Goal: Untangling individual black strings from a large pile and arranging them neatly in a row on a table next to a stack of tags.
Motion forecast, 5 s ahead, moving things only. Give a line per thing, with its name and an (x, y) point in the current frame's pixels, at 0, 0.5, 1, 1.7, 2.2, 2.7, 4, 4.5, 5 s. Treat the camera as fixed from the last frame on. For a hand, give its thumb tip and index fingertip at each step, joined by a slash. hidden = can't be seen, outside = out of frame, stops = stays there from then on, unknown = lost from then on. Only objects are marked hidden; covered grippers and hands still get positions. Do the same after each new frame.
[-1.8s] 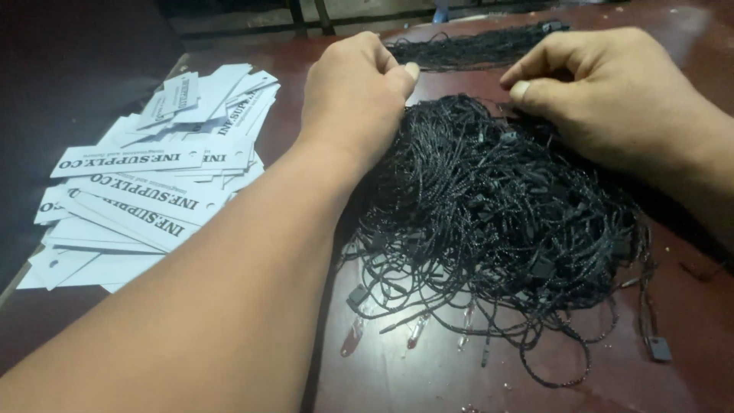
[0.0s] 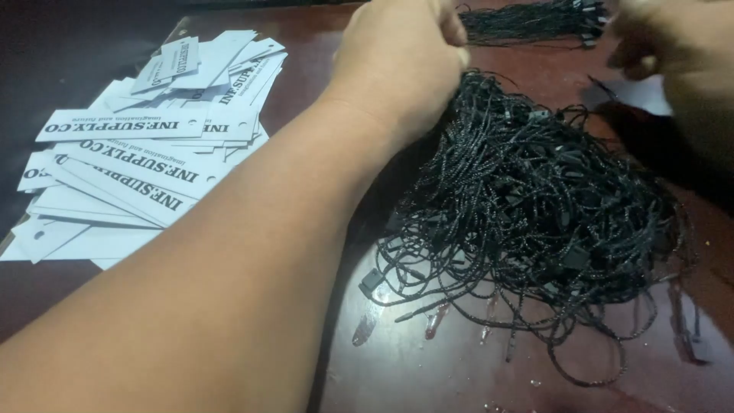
left hand: (452, 53)/(469, 60) (441, 2)/(439, 20) (425, 59)/(430, 64) (441, 47)/(454, 54) (426, 49)/(425, 57) (476, 45)/(437, 55) (465, 27)/(450, 53) (440, 19)/(420, 45) (440, 61)/(448, 47)

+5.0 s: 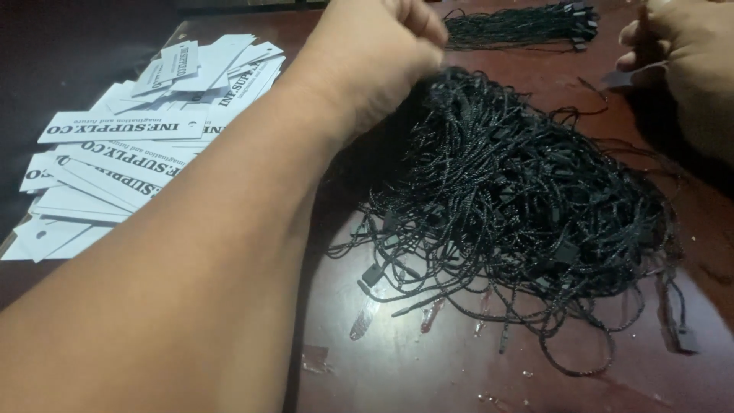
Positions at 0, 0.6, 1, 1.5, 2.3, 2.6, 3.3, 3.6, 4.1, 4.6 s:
black string with plastic clasp: (545, 34) (537, 31) (536, 27) (520, 36) (578, 30) (567, 34) (563, 39) (568, 31) (550, 28) (559, 22)
left hand: (436, 66)/(444, 53) (418, 51)/(417, 67) (413, 38)/(411, 62) (404, 23)/(410, 53) (444, 82)/(434, 84) (434, 57)/(417, 80) (395, 96)/(436, 95) (416, 75)/(444, 85) (357, 83)/(385, 66) (405, 58)/(400, 63)
right hand: (724, 5)/(707, 27) (647, 9)/(639, 18) (652, 20)/(638, 37) (644, 27)/(630, 41) outside/(686, 3) outside/(686, 3) outside outside outside outside

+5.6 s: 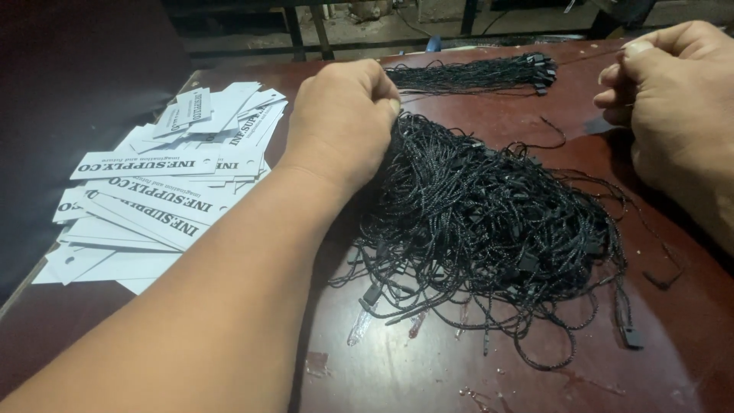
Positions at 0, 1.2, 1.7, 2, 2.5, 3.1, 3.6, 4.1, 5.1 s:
black string with plastic clasp: (514, 76) (528, 81) (518, 72) (518, 70) (526, 72) (521, 78) (481, 104) (486, 115) (487, 119)
left hand: (389, 101)/(398, 113) (401, 118)/(396, 129) (383, 75)/(379, 101) (387, 79)/(373, 112) (386, 117)/(409, 92) (400, 102)/(410, 107) (450, 98)/(451, 109) (461, 110)/(470, 120) (439, 117)/(446, 129)
right hand: (632, 45)/(626, 52) (652, 52)/(647, 52) (649, 50)/(649, 48) (650, 44)/(642, 52) (650, 53)/(655, 43) (636, 59)/(636, 44) (508, 96)/(491, 80) (495, 123)/(494, 118) (514, 116)/(515, 129)

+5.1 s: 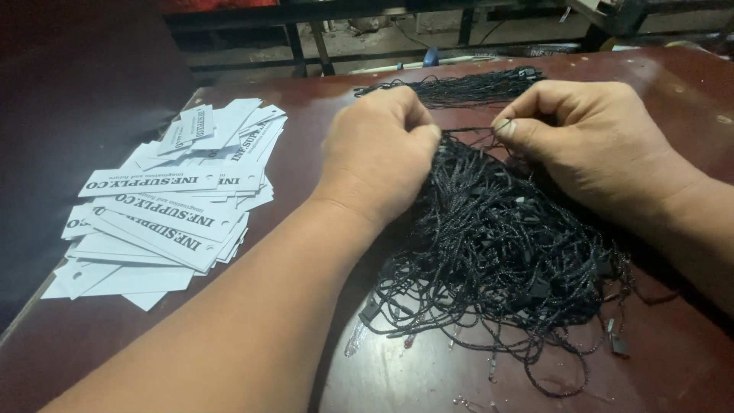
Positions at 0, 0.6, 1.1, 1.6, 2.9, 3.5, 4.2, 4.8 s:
black string with plastic clasp: (470, 130) (474, 111) (476, 137) (478, 117) (485, 112) (480, 109) (482, 108) (497, 127)
left hand: (425, 129)/(432, 141) (448, 113)/(451, 127) (466, 129)/(465, 134) (457, 104)/(456, 134) (486, 119)/(485, 122) (460, 111)/(464, 127) (464, 123)/(467, 141) (422, 88)/(432, 110)
right hand: (497, 126)/(498, 138) (499, 113)/(501, 131) (479, 124)/(486, 132) (484, 111)/(492, 131) (488, 105)/(499, 124) (493, 107)/(494, 126) (490, 104)/(493, 131) (528, 66)/(537, 82)

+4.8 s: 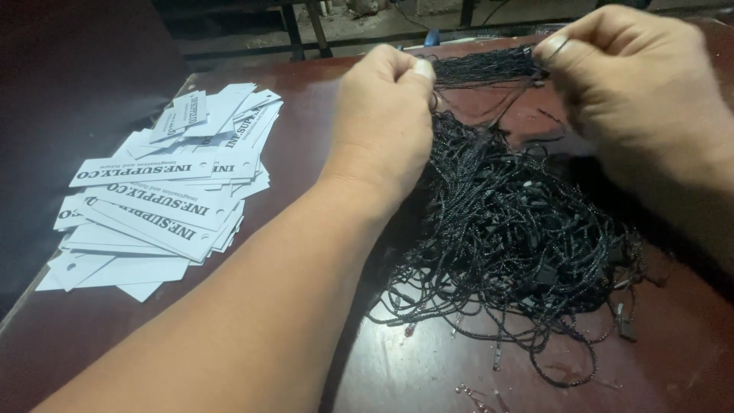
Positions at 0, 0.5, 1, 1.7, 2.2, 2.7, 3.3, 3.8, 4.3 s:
black string with plastic clasp: (502, 108) (503, 119) (485, 73) (471, 93) (455, 106) (455, 104) (460, 86) (460, 96) (511, 102)
left hand: (423, 66)/(434, 90) (419, 51)/(427, 70) (480, 65)/(477, 85) (466, 71)/(467, 93) (441, 82)/(449, 95) (443, 73)/(447, 83) (414, 78)/(420, 60) (422, 71)/(429, 63) (467, 66)/(456, 24)
right hand: (535, 41)/(545, 58) (575, 80)/(550, 66) (471, 104)/(454, 35) (469, 100)/(472, 109) (498, 107)/(479, 113) (481, 116)/(468, 86) (513, 97)/(509, 111) (498, 112)/(499, 121) (520, 71)/(526, 49)

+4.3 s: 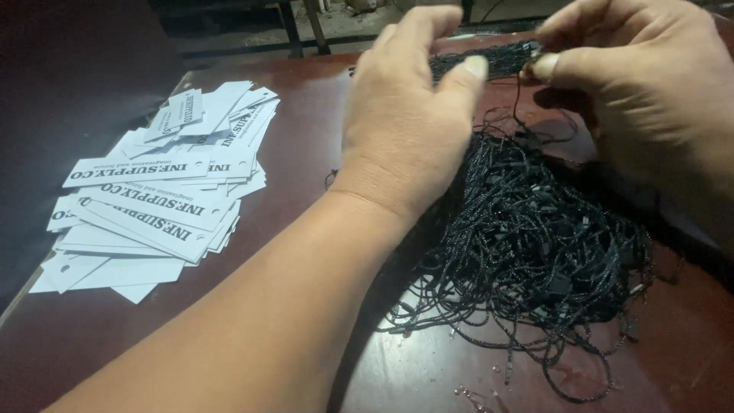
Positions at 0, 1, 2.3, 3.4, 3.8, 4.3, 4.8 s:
black string with plastic clasp: (517, 101) (458, 85) (453, 82) (454, 88) (449, 96) (455, 89) (454, 85)
left hand: (473, 63)/(461, 20) (374, 64)/(382, 90) (348, 74)/(353, 90) (351, 97)/(359, 102) (354, 93)/(356, 79) (392, 107)/(373, 108) (398, 96)/(382, 72)
right hand: (527, 69)/(533, 46) (538, 79)/(529, 97) (564, 61)/(570, 46) (548, 87)/(555, 102) (560, 81)/(550, 78) (564, 95)/(541, 85) (546, 89)/(538, 84)

